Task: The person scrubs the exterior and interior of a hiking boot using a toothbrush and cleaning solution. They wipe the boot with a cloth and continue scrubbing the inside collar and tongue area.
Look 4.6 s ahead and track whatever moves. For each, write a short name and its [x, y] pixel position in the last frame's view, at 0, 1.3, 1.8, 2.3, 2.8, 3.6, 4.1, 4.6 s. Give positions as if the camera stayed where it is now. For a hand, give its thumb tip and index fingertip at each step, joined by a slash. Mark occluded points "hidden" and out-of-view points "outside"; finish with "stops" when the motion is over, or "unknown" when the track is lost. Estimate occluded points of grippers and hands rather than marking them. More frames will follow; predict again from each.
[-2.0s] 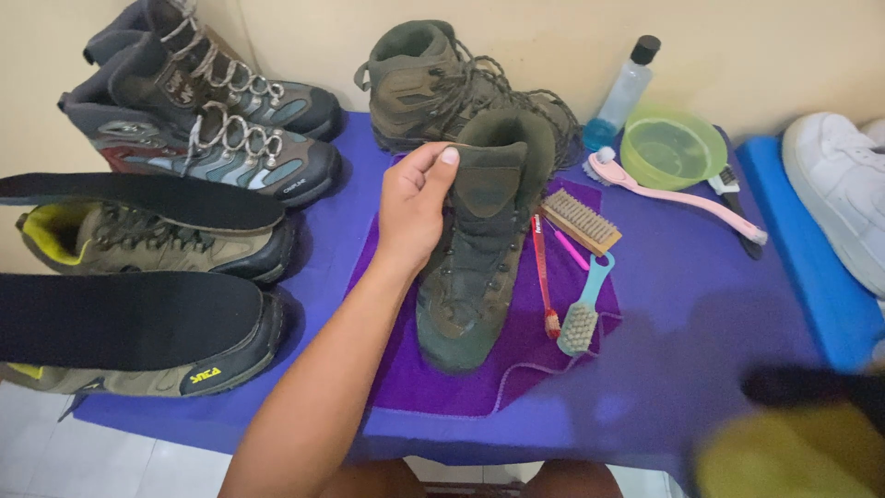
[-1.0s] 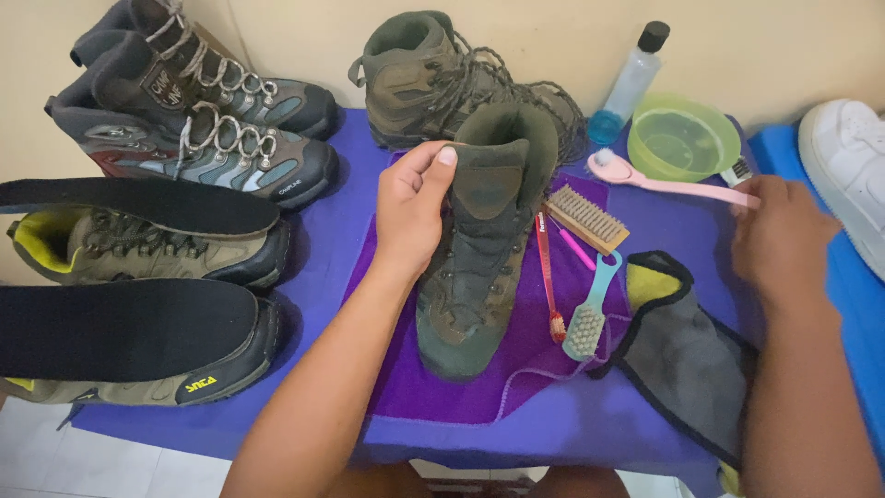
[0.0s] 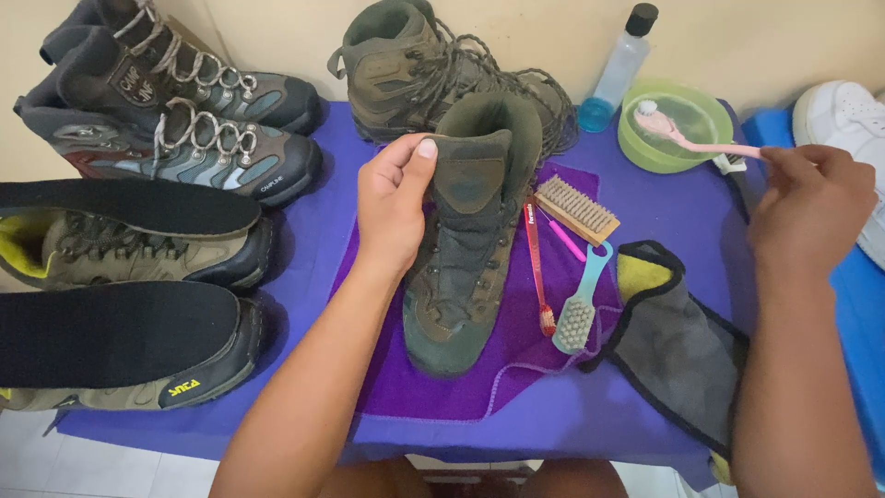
long-handled pink brush: [719, 148] [720, 146] [718, 147] [758, 126] [721, 148] [740, 142] [752, 137] [755, 133]
left hand: [430, 143]/[451, 146] [430, 142]/[451, 147] [431, 142]/[450, 147] [430, 144]/[449, 148] [423, 163]/[456, 176] [503, 253]/[463, 250] [500, 259]/[466, 132] [509, 265]/[457, 123]
right hand: [781, 164]/[769, 144] [780, 167]/[771, 149] [778, 165]/[771, 148] [827, 160]/[817, 143] [788, 168]/[775, 147] [805, 168]/[796, 145] [812, 168]/[808, 145] [816, 162]/[810, 149]

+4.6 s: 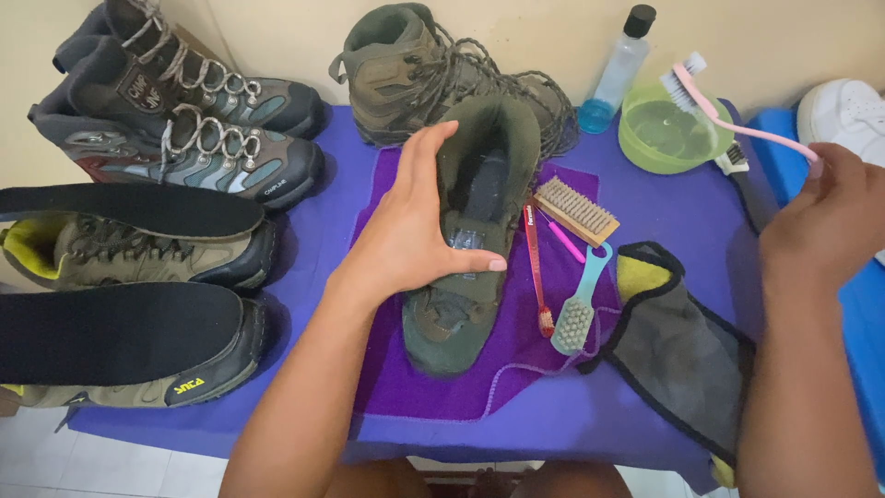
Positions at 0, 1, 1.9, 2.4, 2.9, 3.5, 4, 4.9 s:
olive green hiking boot without laces: [472, 235] [472, 235] [472, 236] [471, 237] [472, 234] [473, 227] [475, 185] [465, 266]
long-handled pink brush: [754, 133] [750, 141] [722, 151] stops
left hand: [506, 266]/[453, 127] [492, 293]/[443, 122] [475, 309]/[454, 138] [473, 309]/[455, 141] [470, 271]/[430, 121] [513, 274]/[466, 220] [488, 247]/[454, 189] [469, 212]/[487, 222]
right hand: [818, 161]/[812, 148] [820, 175]/[811, 154] [774, 182]/[786, 153] [761, 186]/[779, 156] [757, 186]/[780, 155] [761, 184]/[790, 152] [755, 181]/[780, 153] [746, 178]/[788, 155]

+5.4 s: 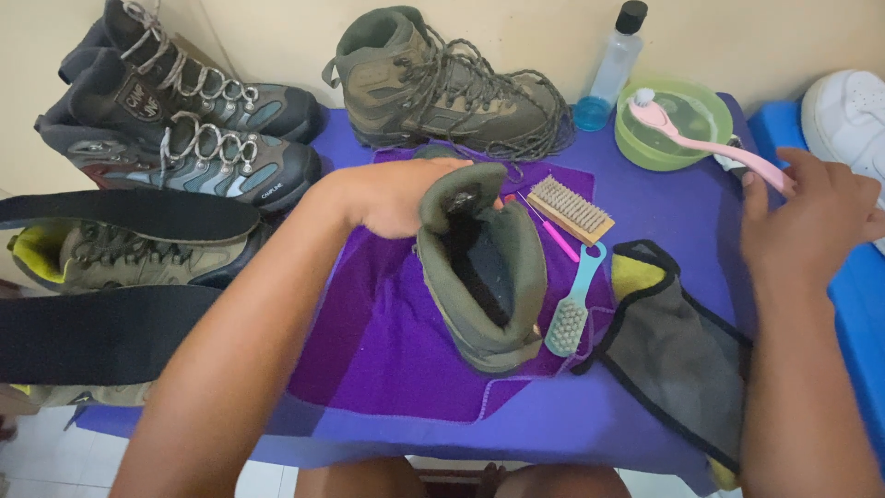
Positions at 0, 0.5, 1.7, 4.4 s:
olive green hiking boot without laces: [477, 260] [482, 259] [454, 256] [474, 249]
long-handled pink brush: [711, 147] [712, 146] [729, 149] [760, 132]
left hand: [452, 225]/[493, 207] [438, 197]/[459, 197] [420, 261]/[422, 192] [431, 241]/[475, 160]
right hand: [751, 177]/[780, 152] [753, 177]/[787, 151] [789, 172]/[788, 160] [833, 167]/[831, 160]

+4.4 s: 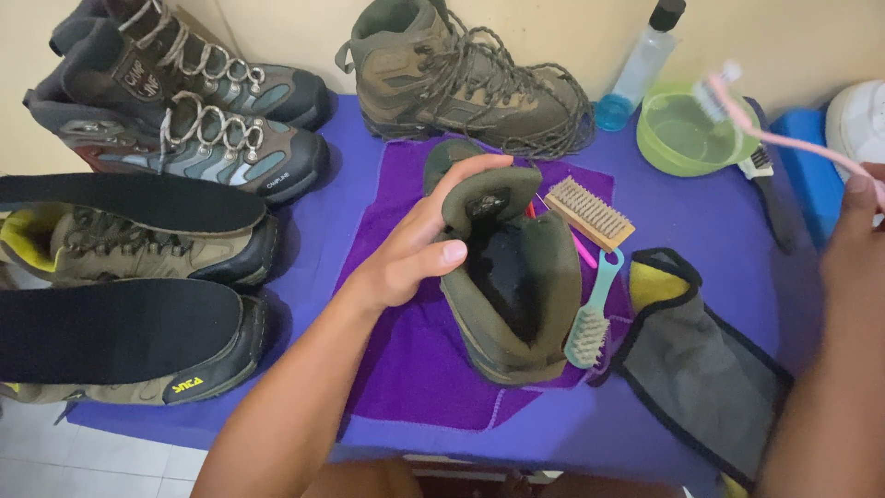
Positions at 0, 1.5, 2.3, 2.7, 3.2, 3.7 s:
long-handled pink brush: [788, 141] [776, 145] [782, 137] [751, 150] [804, 125] [809, 128]
left hand: [463, 252]/[507, 163] [475, 242]/[519, 183] [473, 246]/[520, 185] [475, 244]/[518, 186] [477, 244]/[518, 181] [475, 247]/[512, 167]
right hand: [863, 182]/[860, 174] [831, 172]/[828, 161] [840, 174]/[836, 160] [800, 175]/[802, 157] [877, 171]/[865, 161] [880, 170]/[869, 160]

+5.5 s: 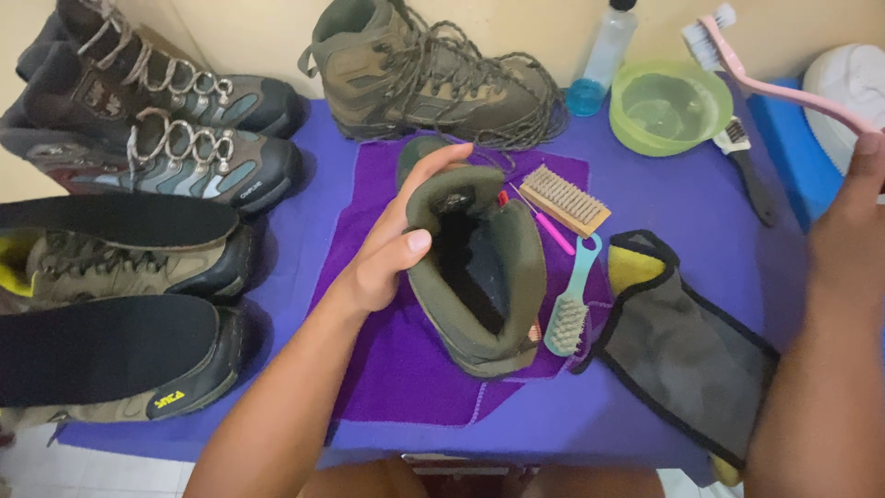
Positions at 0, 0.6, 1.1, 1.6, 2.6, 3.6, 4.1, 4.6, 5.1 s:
olive green hiking boot without laces: [474, 257] [477, 258] [471, 257] [463, 256] [455, 262] [469, 266] [459, 284] [465, 275] [466, 271]
long-handled pink brush: [783, 93] [765, 135] [835, 91] [792, 104] [449, 208] [508, 169] [453, 227] [519, 193] [607, 246]
left hand: [428, 239]/[467, 149] [424, 235]/[459, 152] [395, 248]/[403, 230] [391, 287]/[413, 229] [418, 277]/[428, 201] [433, 283]/[440, 197] [445, 293]/[446, 197] [442, 295]/[450, 194] [438, 288]/[433, 212]
right hand: [856, 158]/[884, 126] [846, 147]/[847, 155] outside/[884, 166] unknown

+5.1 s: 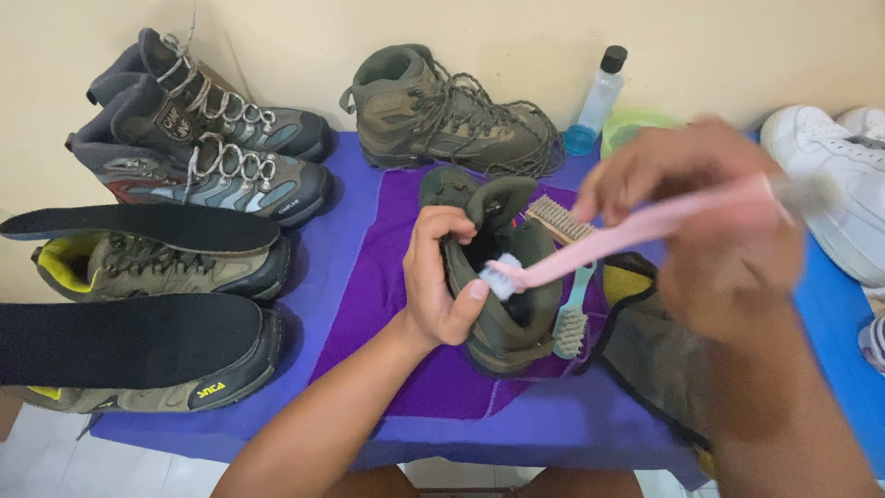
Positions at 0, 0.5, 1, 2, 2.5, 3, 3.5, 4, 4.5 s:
long-handled pink brush: [622, 235] [548, 333] [530, 317] [556, 330] [525, 288] [529, 290] [536, 319] [577, 333] hidden
left hand: [478, 282]/[469, 225] [466, 272]/[467, 263] [467, 266]/[497, 234] [456, 264]/[459, 181] [459, 263]/[462, 180] [461, 264]/[461, 181] [457, 263]/[458, 178] [463, 265]/[458, 175] [464, 259]/[459, 174]
right hand: [704, 215]/[621, 204] [559, 362]/[520, 313] [558, 353]/[516, 312] [575, 392]/[548, 339] [544, 315]/[503, 283] [530, 311]/[500, 270] [564, 387]/[521, 305] [641, 427]/[591, 323] unknown

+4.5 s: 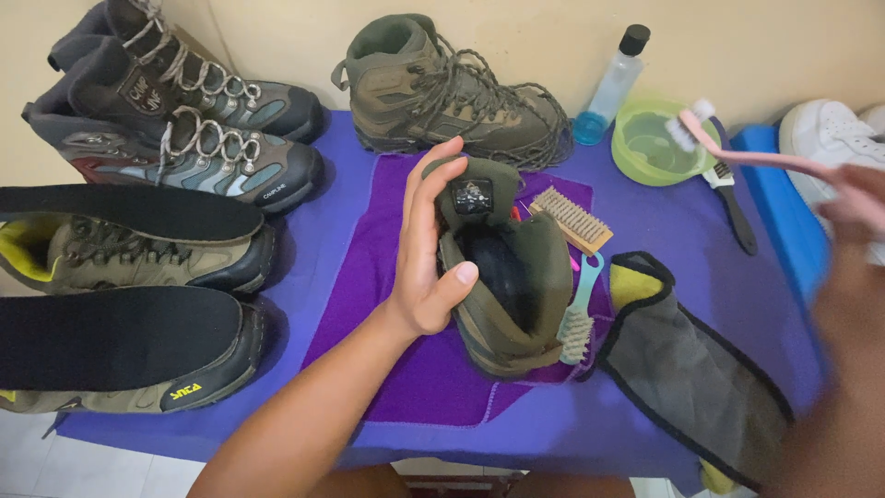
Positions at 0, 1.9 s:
left hand: [469, 266]/[465, 166] [472, 270]/[460, 147]

